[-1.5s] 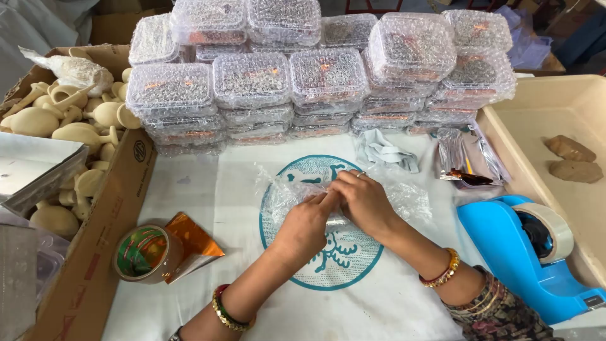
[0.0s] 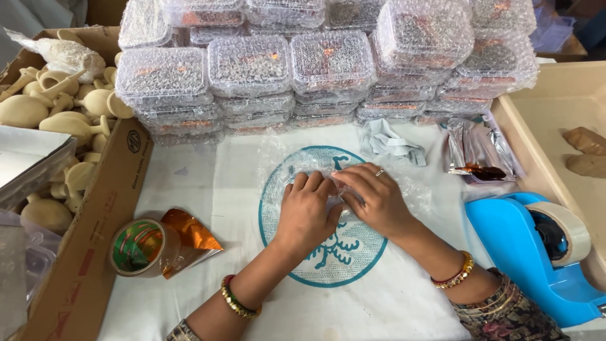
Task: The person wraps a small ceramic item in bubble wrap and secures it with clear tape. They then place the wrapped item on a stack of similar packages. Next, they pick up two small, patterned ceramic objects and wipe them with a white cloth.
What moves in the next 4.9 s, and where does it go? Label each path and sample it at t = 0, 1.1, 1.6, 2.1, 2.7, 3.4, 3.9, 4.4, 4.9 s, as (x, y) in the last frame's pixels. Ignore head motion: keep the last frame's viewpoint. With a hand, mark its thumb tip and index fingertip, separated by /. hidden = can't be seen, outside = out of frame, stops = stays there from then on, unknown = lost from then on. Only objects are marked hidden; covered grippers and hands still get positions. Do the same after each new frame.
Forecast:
small clear plastic box: (333, 197) (346, 192) (347, 189) (339, 192) (334, 193) (334, 195) (331, 194) (328, 193) (325, 195)
left hand: (339, 208)/(334, 193) (346, 189)/(344, 185) (349, 190)/(349, 189) (324, 169)/(326, 167) (312, 195)/(322, 191) (319, 182)/(317, 163) (319, 169)/(317, 170) (319, 168)/(315, 171) (313, 159)/(309, 166)
right hand: (342, 194)/(335, 174) (358, 207)/(364, 187) (354, 206)/(368, 174) (353, 209)/(357, 171) (339, 178)/(339, 171) (332, 176)/(333, 164) (331, 179)/(331, 170) (337, 175)/(335, 173) (342, 182)/(338, 183)

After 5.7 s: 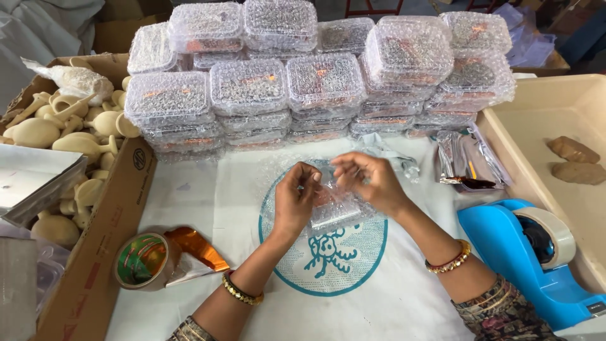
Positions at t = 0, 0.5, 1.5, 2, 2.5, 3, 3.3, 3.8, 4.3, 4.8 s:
left hand: (318, 174)/(318, 179) (305, 165)/(311, 161) (322, 196)/(325, 182) (323, 197)/(321, 178) (315, 195)/(322, 172) (322, 202)/(337, 195) (317, 201)/(328, 198) (329, 199)/(325, 200) (320, 199)/(325, 193) (316, 199)/(325, 193)
right hand: (337, 180)/(333, 165) (336, 180)/(339, 180) (344, 175)/(349, 177) (339, 180)/(344, 180) (340, 181)/(345, 182) (341, 177)/(345, 180) (340, 192)/(347, 189) (341, 203)/(339, 201) (348, 199)/(341, 202) (359, 210)/(339, 199)

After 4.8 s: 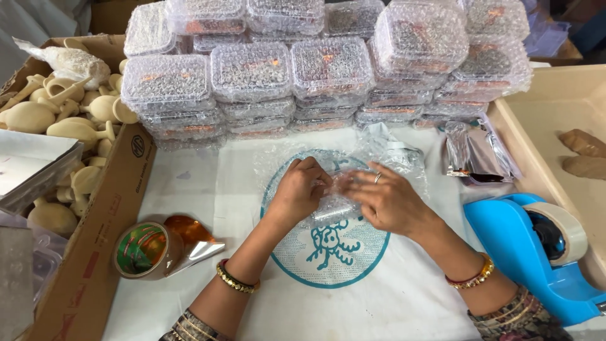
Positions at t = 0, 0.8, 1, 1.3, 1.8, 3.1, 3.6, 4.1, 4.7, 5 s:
left hand: (319, 190)/(328, 184) (320, 195)/(323, 176) (320, 191)/(322, 182) (323, 186)/(326, 175) (310, 183)/(315, 171) (336, 217)/(345, 207) (330, 222)/(342, 208) (333, 223)/(344, 208) (326, 209)/(335, 193) (325, 212)/(335, 196)
right hand: (363, 202)/(343, 191) (343, 195)/(330, 171) (339, 195)/(336, 182) (336, 185)/(339, 177) (336, 180)/(336, 173) (334, 176)/(336, 166) (330, 168)/(337, 165) (350, 198)/(346, 191) (366, 191)/(359, 186) (371, 184)/(374, 162)

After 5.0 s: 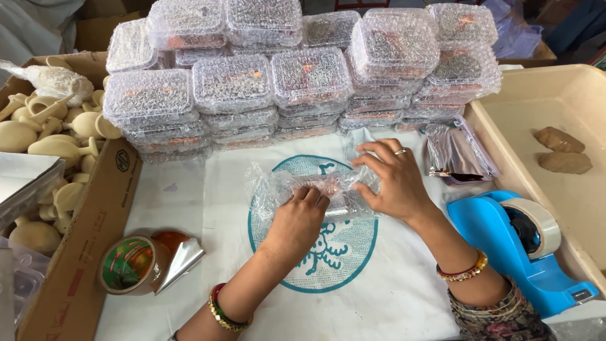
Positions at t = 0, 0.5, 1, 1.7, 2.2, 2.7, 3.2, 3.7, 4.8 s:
small clear plastic box: (323, 196) (323, 199) (324, 198) (324, 198) (325, 198) (325, 200) (321, 199) (309, 193) (305, 195)
bubble wrap sheet: (322, 190) (323, 195) (324, 194) (325, 194) (326, 194) (325, 196) (320, 195) (297, 189) (286, 193)
left hand: (312, 216)/(321, 200) (302, 224)/(334, 178) (307, 226)/(338, 198) (306, 227)/(342, 192) (308, 227)/(342, 193) (308, 226)/(344, 198) (311, 228)/(344, 200) (322, 221)/(340, 202) (251, 176)/(261, 158)
right hand: (354, 187)/(356, 165) (380, 185)/(368, 186) (367, 185)/(388, 186) (397, 181)/(378, 155) (380, 181)/(377, 182) (369, 204)/(378, 199) (370, 194)/(383, 179) (335, 183)/(331, 171) (300, 232)/(289, 181)

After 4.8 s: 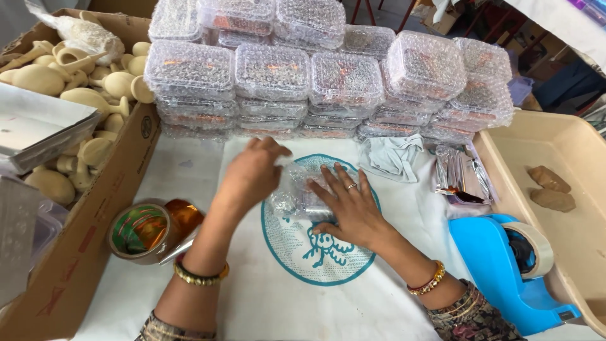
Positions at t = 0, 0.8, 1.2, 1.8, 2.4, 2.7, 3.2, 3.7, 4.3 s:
bubble wrap sheet: (307, 192) (320, 187) (317, 188) (322, 192) stops
left hand: (276, 170)/(289, 155) (288, 177)/(293, 173) (293, 160)/(286, 161) (302, 208)/(301, 197) (290, 187)/(299, 172) (307, 200)/(320, 173) (311, 194)/(315, 168) (301, 185)/(304, 156) (295, 198)/(311, 183)
right hand: (313, 232)/(311, 181) (321, 224)/(328, 180) (318, 229)/(329, 180) (319, 230)/(328, 182) (318, 230)/(326, 183) stops

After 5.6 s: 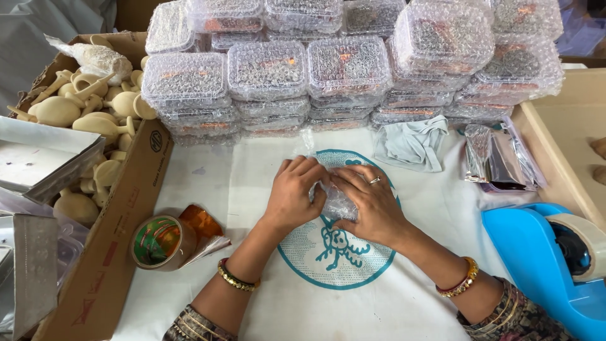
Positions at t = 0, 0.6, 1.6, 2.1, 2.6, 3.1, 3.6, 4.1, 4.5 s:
small clear plastic box: (339, 197) (340, 198) (341, 198) (338, 199) (334, 183) (339, 190) (348, 198) (356, 202) (356, 204)
bubble wrap sheet: (338, 194) (340, 196) (339, 196) (323, 191) (326, 170) (335, 182) (346, 193) (356, 200) (356, 202)
left hand: (318, 191)/(323, 183) (325, 176)/(330, 173) (319, 200)/(332, 195) (275, 173)/(289, 169) (329, 176)/(318, 152) (327, 178)/(335, 171) (319, 191)/(336, 161) (330, 193)/(352, 167) (338, 192)/(355, 168)
right hand: (333, 228)/(332, 177) (333, 227)/(340, 180) (326, 225)/(330, 173) (330, 222)/(321, 180) (333, 209)/(328, 169) (332, 218)/(344, 156) (343, 203)/(347, 147) (344, 200)/(355, 146) (343, 196)/(366, 171)

